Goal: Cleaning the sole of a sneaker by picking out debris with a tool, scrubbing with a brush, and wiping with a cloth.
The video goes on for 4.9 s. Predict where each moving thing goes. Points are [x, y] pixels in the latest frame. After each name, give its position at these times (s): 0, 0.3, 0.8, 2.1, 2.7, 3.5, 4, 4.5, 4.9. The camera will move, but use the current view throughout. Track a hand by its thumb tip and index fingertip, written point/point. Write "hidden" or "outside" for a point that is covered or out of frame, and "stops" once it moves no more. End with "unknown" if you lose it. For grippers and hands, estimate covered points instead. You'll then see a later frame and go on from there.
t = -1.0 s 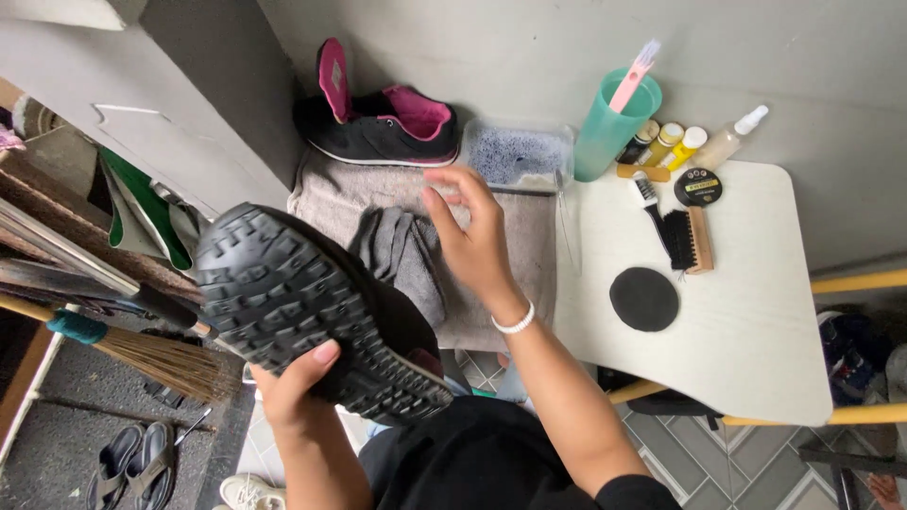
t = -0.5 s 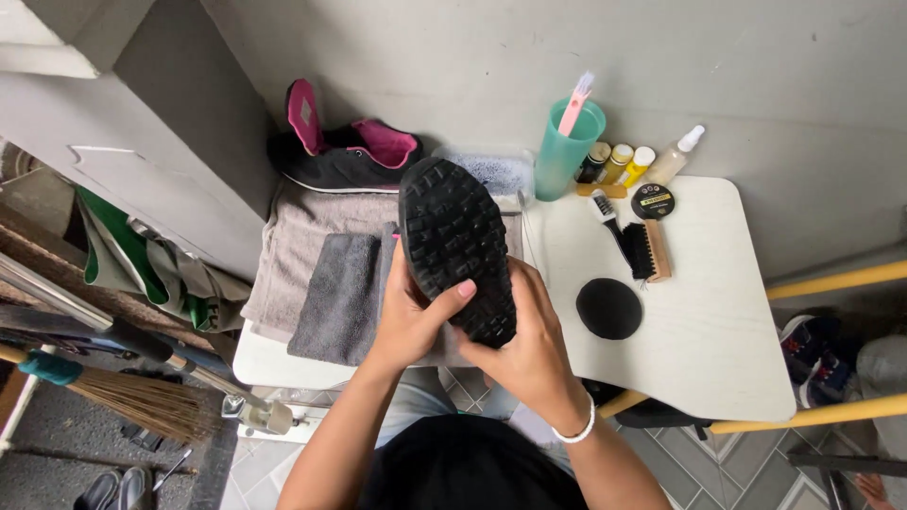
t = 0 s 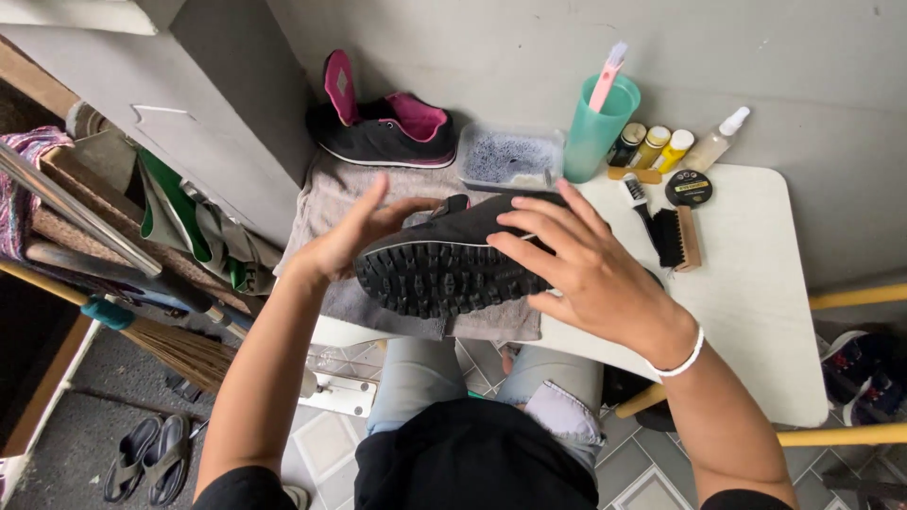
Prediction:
black sneaker with pink trim: [465, 258] [478, 216] [450, 180] [444, 173] [440, 174] [443, 175] [444, 176] [441, 175] [450, 177]
clear toothbrush: [552, 220] [552, 220] [552, 220] [543, 154] [528, 167] [497, 229] stops
left hand: [374, 169]/[435, 203] [450, 217]/[477, 217] [423, 167]/[457, 174] [414, 160]/[445, 161] [415, 165]/[448, 163] [423, 167]/[451, 165] [424, 166]/[453, 166] [413, 162]/[451, 165] [437, 175]/[458, 173]
right hand: [528, 287]/[487, 238] [558, 190]/[472, 192] [541, 229]/[556, 199] [555, 163]/[552, 167] [538, 180]/[530, 162] [510, 246]/[502, 229] stops

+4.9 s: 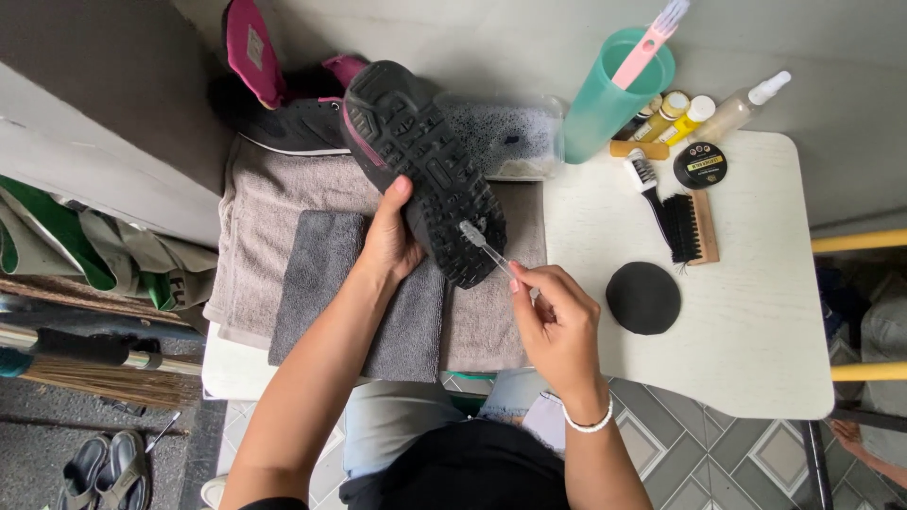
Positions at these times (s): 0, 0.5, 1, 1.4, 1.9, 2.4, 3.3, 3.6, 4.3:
clear toothbrush: [497, 259] [493, 262] [474, 269] [482, 262] [479, 265] [485, 270] [475, 269] [486, 258] [496, 263]
left hand: [408, 176]/[430, 163] [419, 187]/[415, 161] [421, 190]/[422, 163] [419, 191]/[422, 163] [417, 188]/[421, 163] [416, 182]/[418, 160] [398, 180]/[415, 158] [399, 180]/[414, 157] [390, 173]/[424, 157]
right hand: [520, 280]/[509, 271] [513, 286]/[502, 276] [496, 289]/[483, 284] [501, 285]/[491, 278] [500, 287]/[488, 284] [505, 290]/[496, 294] [493, 284]/[484, 284] [504, 276]/[494, 274] [508, 281]/[504, 286]

